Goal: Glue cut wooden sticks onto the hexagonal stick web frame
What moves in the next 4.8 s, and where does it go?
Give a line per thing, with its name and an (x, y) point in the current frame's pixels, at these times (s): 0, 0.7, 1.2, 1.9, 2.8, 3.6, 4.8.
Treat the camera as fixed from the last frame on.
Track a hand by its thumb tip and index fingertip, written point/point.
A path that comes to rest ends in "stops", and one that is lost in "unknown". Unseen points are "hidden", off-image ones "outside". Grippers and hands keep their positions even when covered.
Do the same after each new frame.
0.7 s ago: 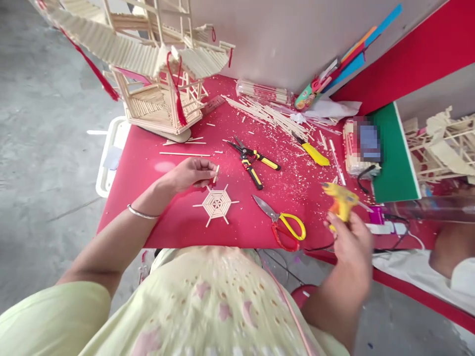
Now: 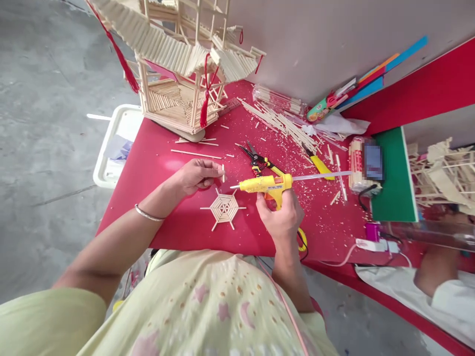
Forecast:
yellow hot glue gun: (269, 186) (303, 216) (278, 195) (271, 178) (267, 183) (275, 186) (299, 202)
short wooden stick: (223, 173) (226, 177) (229, 182) (229, 184) (227, 178) (226, 178) (227, 194)
left hand: (225, 175)/(220, 175) (227, 177)/(223, 178) (230, 184)/(227, 182) (233, 188)/(231, 186) (228, 179)/(226, 178) (228, 180)/(225, 179) (222, 189)/(225, 195)
right hand: (263, 198)/(275, 197) (293, 219)/(306, 219) (270, 203)/(284, 198) (271, 190)/(276, 188) (268, 194)/(273, 191) (271, 198)/(280, 194) (232, 223)/(228, 212)

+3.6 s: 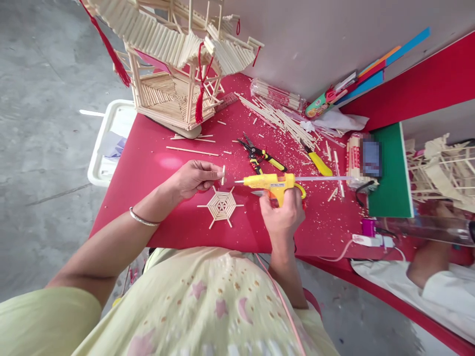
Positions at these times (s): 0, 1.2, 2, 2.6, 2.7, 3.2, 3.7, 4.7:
yellow hot glue gun: (273, 183) (295, 198) stops
short wooden stick: (223, 175) (225, 190) (224, 190) (223, 190) (223, 190) hidden hidden hidden
left hand: (225, 177)/(222, 176) (220, 186)/(222, 192) (220, 186)/(222, 192) (220, 187)/(223, 192) (219, 186)/(223, 192) (228, 177)/(224, 178) (215, 168)/(212, 168) (212, 156)/(211, 157)
right hand: (269, 195)/(278, 191) (230, 220)/(225, 209) (230, 220)/(225, 209) (230, 220)/(225, 209) (230, 220)/(225, 209) (232, 220)/(228, 210) (250, 206)/(243, 197) (217, 150)/(218, 152)

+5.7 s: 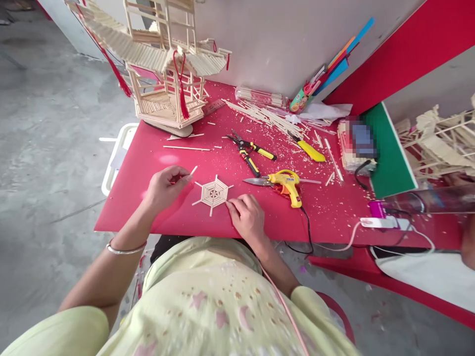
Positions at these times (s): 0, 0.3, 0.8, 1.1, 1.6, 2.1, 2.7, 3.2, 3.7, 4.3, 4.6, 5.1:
yellow hot glue gun: (286, 183) (286, 183) (286, 183) (315, 189) (313, 191) (319, 201) stops
thin wooden stick: (192, 172) (201, 171) (205, 169) (207, 167) (213, 162) (208, 176) (209, 179) stops
left hand: (191, 177)/(188, 180) (201, 180)/(198, 182) (205, 178)/(202, 178) (206, 176)/(203, 175) (212, 171)/(208, 171) (203, 176)/(205, 178) (201, 181)/(205, 183) stops
right hand: (229, 204)/(228, 202) (264, 195)/(262, 189) (291, 192)/(294, 188) (318, 200)/(318, 195) (313, 192)/(309, 180) (292, 188)/(279, 177) (288, 189)/(282, 176) (249, 194)/(241, 187) (244, 195)/(237, 189) (225, 177)/(220, 174) (213, 177)/(211, 178) (210, 179)/(212, 182)

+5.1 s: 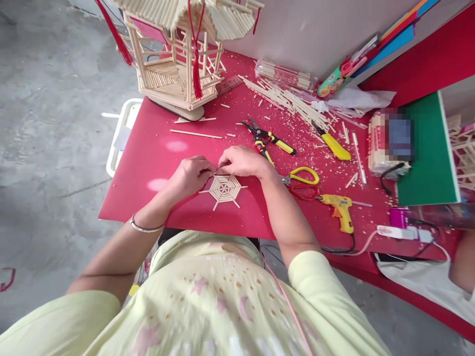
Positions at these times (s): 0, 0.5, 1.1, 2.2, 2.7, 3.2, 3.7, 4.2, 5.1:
thin wooden stick: (219, 174) (218, 174) (218, 174) (218, 174) (219, 175) (219, 175) (219, 174) (227, 162) (221, 130)
left hand: (210, 172)/(215, 174) (209, 173)/(213, 175) (210, 173)/(213, 175) (208, 175)/(212, 177) (208, 176)/(211, 179) (209, 176)/(211, 179) (208, 176)/(210, 178) (218, 171)/(216, 170) (216, 143)/(214, 146)
right hand: (221, 172)/(222, 174) (220, 174)/(222, 176) (220, 174)/(223, 176) (221, 173)/(221, 176) (233, 165)/(231, 169) (233, 171)/(230, 172) (240, 172)/(236, 172) (311, 185)/(296, 175) (274, 159)/(282, 130)

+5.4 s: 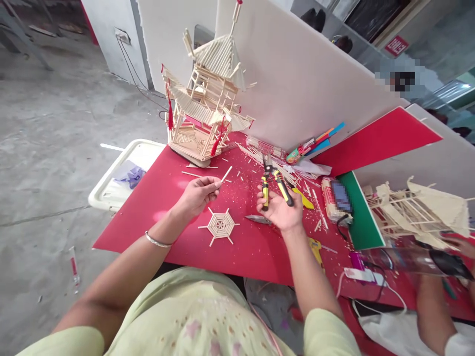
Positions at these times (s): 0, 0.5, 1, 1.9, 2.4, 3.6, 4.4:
black and yellow pliers: (271, 178) (251, 202) (237, 199) (239, 202) (239, 202) (250, 199) (248, 185)
thin wooden stick: (226, 175) (227, 177) (227, 179) (232, 180) (233, 183) hidden hidden
left hand: (223, 184)/(220, 185) (224, 186)/(220, 186) (224, 188)/(219, 187) (228, 191)/(224, 198) (224, 190)/(222, 199) (228, 189)/(223, 193) (207, 169)/(206, 169)
right hand: (271, 196)/(259, 188) (252, 223)/(248, 195) (246, 219)/(243, 191) (243, 222)/(242, 196) (243, 221)/(243, 198) (253, 214)/(257, 194) (228, 164)/(231, 154)

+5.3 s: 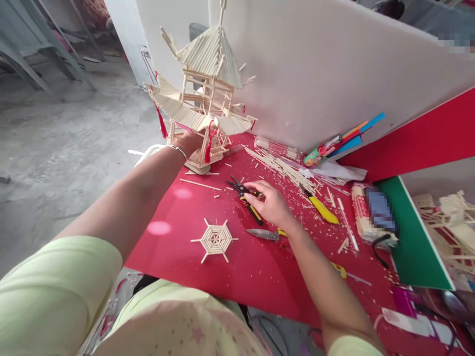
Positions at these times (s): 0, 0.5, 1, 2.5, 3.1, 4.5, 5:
scissors with yellow and red handles: (275, 236) (275, 236) (275, 236) (275, 236) (277, 237) (246, 244) (242, 244)
thin wooden stick: hidden hidden hidden (215, 202) (226, 215) (236, 225) (235, 228)
right hand: (246, 194)/(242, 187) (241, 200)/(237, 194) (235, 218)/(231, 209) (234, 257)/(235, 256) (293, 244)/(283, 234) (235, 258)/(248, 251) (229, 255)/(244, 249)

